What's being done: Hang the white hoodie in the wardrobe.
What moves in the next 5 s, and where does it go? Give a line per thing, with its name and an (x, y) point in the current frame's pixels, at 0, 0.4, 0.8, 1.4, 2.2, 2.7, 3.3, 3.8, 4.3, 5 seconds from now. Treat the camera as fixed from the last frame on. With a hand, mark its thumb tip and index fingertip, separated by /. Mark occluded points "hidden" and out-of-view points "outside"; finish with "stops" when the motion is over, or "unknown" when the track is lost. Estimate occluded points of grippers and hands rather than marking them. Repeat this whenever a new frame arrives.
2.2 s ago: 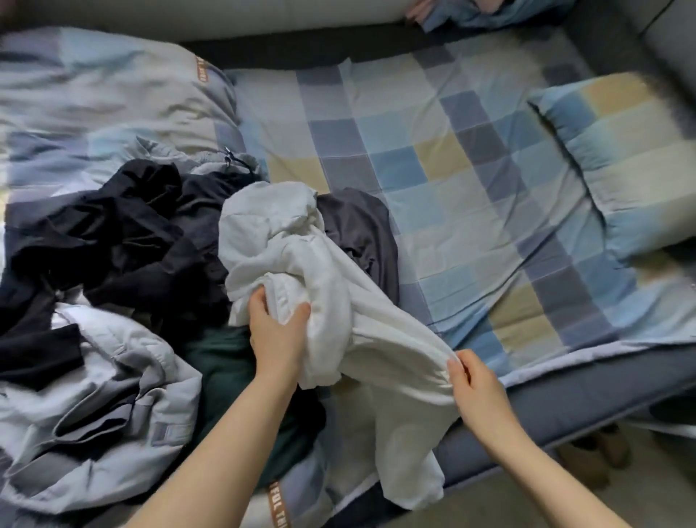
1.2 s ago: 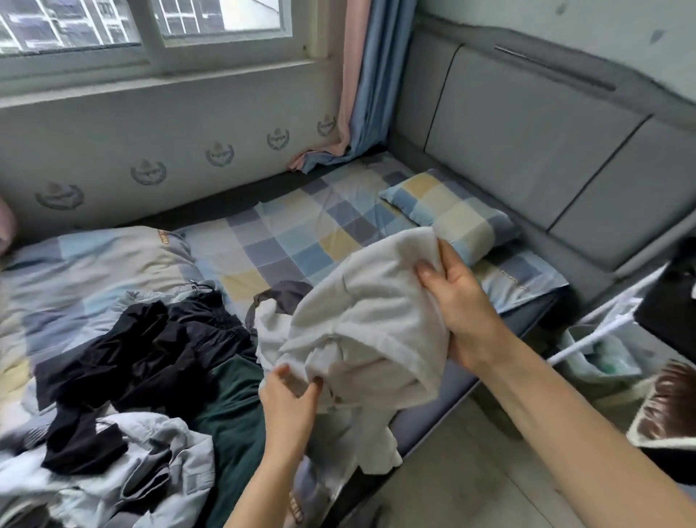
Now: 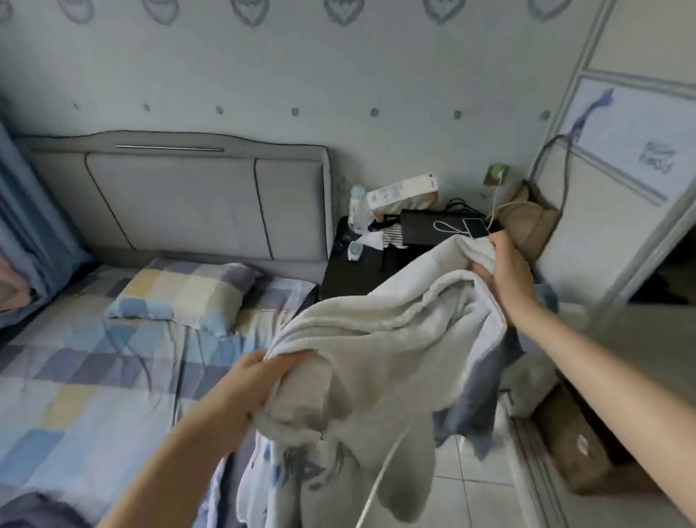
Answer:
white hoodie: (364, 381) (507, 385) (604, 366) outside outside outside outside outside outside outside
left hand: (306, 351)/(314, 362) (498, 251)/(517, 276) (631, 224)/(646, 238) outside/(693, 269) outside outside outside outside outside outside
right hand: (471, 264)/(486, 250) (508, 345)/(503, 322) (651, 369)/(685, 370) outside outside outside unknown

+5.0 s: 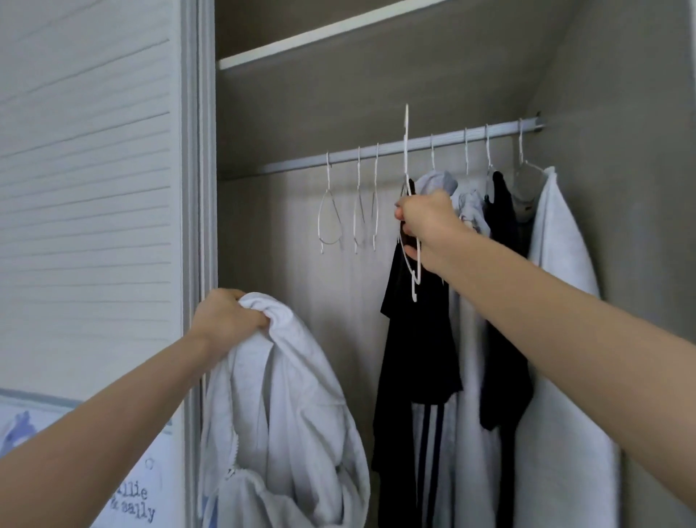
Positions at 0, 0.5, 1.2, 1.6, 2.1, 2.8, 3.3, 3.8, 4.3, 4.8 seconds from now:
white hoodie: (285, 419) (277, 507) outside outside outside outside outside outside outside outside
white wire hanger: (411, 229) (491, 403) (518, 486) (511, 462) (451, 408) (326, 458) (334, 432) (357, 397) (338, 428) (352, 327)
left hand: (264, 319)/(261, 314) (262, 362)/(254, 358) (304, 359)/(307, 353) (397, 330)/(360, 354) (384, 326)/(352, 341) (267, 399)/(232, 416) (292, 397)/(250, 442) (245, 388)/(190, 437) (178, 372)/(163, 397) (257, 342)/(250, 323)
right hand: (404, 207)/(403, 198) (464, 328)/(457, 345) (476, 425)/(469, 448) (490, 424)/(500, 464) outside/(405, 522) (485, 511)/(458, 507) (431, 428)/(469, 446) (446, 379)/(443, 383) (418, 483)/(412, 493) (423, 365)/(410, 400)

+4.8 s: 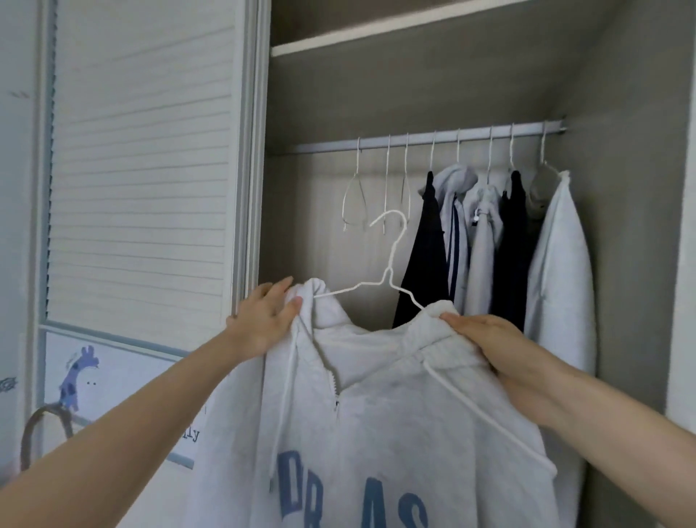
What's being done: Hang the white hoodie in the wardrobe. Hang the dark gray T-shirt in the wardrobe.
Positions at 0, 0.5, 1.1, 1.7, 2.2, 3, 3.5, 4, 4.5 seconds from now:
white hoodie: (370, 430) (438, 364) (426, 317) (392, 276) (401, 279) (383, 331) (408, 325) (408, 325) hidden
white wire hanger: (386, 283) (438, 199) (420, 151) (407, 142) (408, 162) (407, 168) hidden hidden hidden
left hand: (300, 295)/(292, 280) (425, 272)/(413, 268) (420, 282)/(411, 237) (389, 249)/(390, 235) (384, 267)/(388, 261) (351, 338)/(353, 335) (314, 439)/(319, 434) unknown
right hand: (436, 318)/(423, 343) (459, 213)/(466, 217) (435, 175)/(437, 176) (408, 160)/(412, 157) (408, 172)/(416, 177) (394, 274)/(405, 250) (345, 413)/(349, 373) outside unknown

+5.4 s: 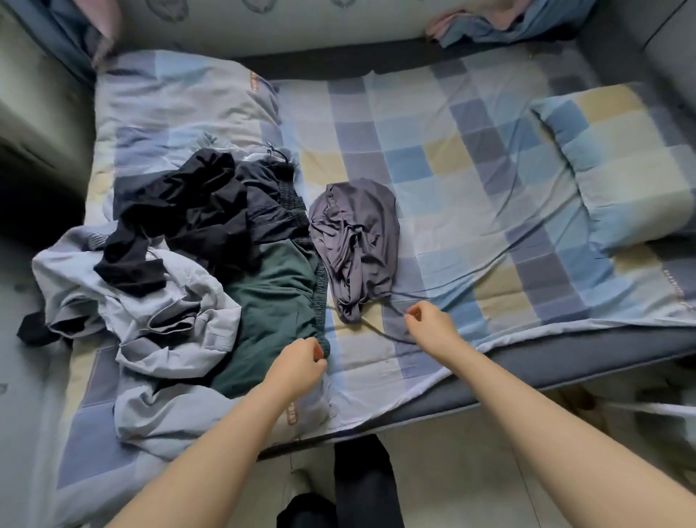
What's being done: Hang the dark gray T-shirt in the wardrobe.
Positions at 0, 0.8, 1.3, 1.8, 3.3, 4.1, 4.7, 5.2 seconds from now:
dark gray T-shirt: (355, 242) (357, 239) (368, 266) (382, 279) (589, 425) outside hidden hidden
left hand: (317, 358)/(318, 360) (356, 312)/(354, 300) (318, 303)/(322, 306) (282, 242)/(292, 250) (632, 420)/(568, 356) unknown
right hand: (407, 315)/(407, 318) (380, 286)/(384, 289) (428, 284)/(422, 279) (494, 242)/(500, 238) unknown

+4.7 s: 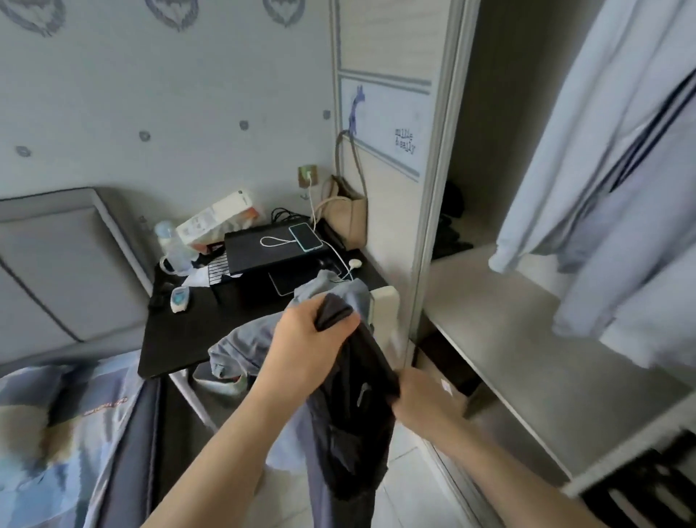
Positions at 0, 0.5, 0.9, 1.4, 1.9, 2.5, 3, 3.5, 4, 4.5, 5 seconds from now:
dark gray T-shirt: (350, 414) (449, 320) (468, 240) (465, 205) (493, 126) (515, 44) (529, 44) (523, 58) (487, 111) (467, 146) (514, 139)
white wire hanger: hidden hidden hidden outside outside outside outside outside outside (612, 3) (601, 59)
left hand: (353, 314)/(341, 327) (442, 306)/(439, 269) (452, 219)/(452, 206) (445, 145)/(441, 147) (485, 29)/(486, 44) outside outside outside (520, 14)/(513, 28) (494, 53)/(485, 62) (574, 14)/(580, 21)
right hand: (384, 392)/(389, 397) (487, 245)/(473, 244) (479, 183)/(502, 188) (509, 170)/(540, 154) (495, 18)/(511, 26) outside outside outside outside outside (644, 17)/(624, 48)

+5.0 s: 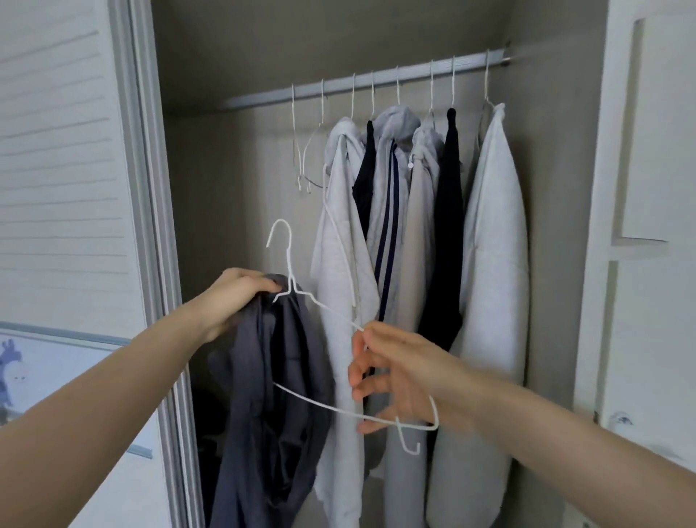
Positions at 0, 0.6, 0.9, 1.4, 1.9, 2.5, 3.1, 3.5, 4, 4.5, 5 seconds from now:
dark gray T-shirt: (272, 414) (259, 393) (255, 408) (255, 397) (263, 410) (252, 449) (281, 429) (285, 418) (304, 411) (293, 412) (273, 400)
white wire hanger: (332, 354) (331, 333) (340, 343) (319, 266) (284, 274) (277, 339) (274, 305) (285, 282) (306, 277) (295, 279) (265, 283)
left hand: (279, 291)/(286, 295) (292, 253)/(282, 267) (301, 277)/(291, 283) (268, 234)/(262, 252) (218, 243)/(212, 273) (272, 334)/(236, 353) (262, 299)/(229, 323) (184, 292)/(153, 335) (202, 318)/(204, 343) (227, 301)/(238, 308) (186, 287)/(190, 309)
right hand: (356, 334)/(352, 356) (378, 331)/(355, 355) (391, 324)/(371, 349) (330, 393)/(313, 365) (330, 460)/(350, 427) (329, 331)/(314, 331) (337, 297)/(342, 344) (352, 286)/(349, 309) (371, 281)/(374, 313) (363, 287)/(360, 312) (339, 307)/(339, 333)

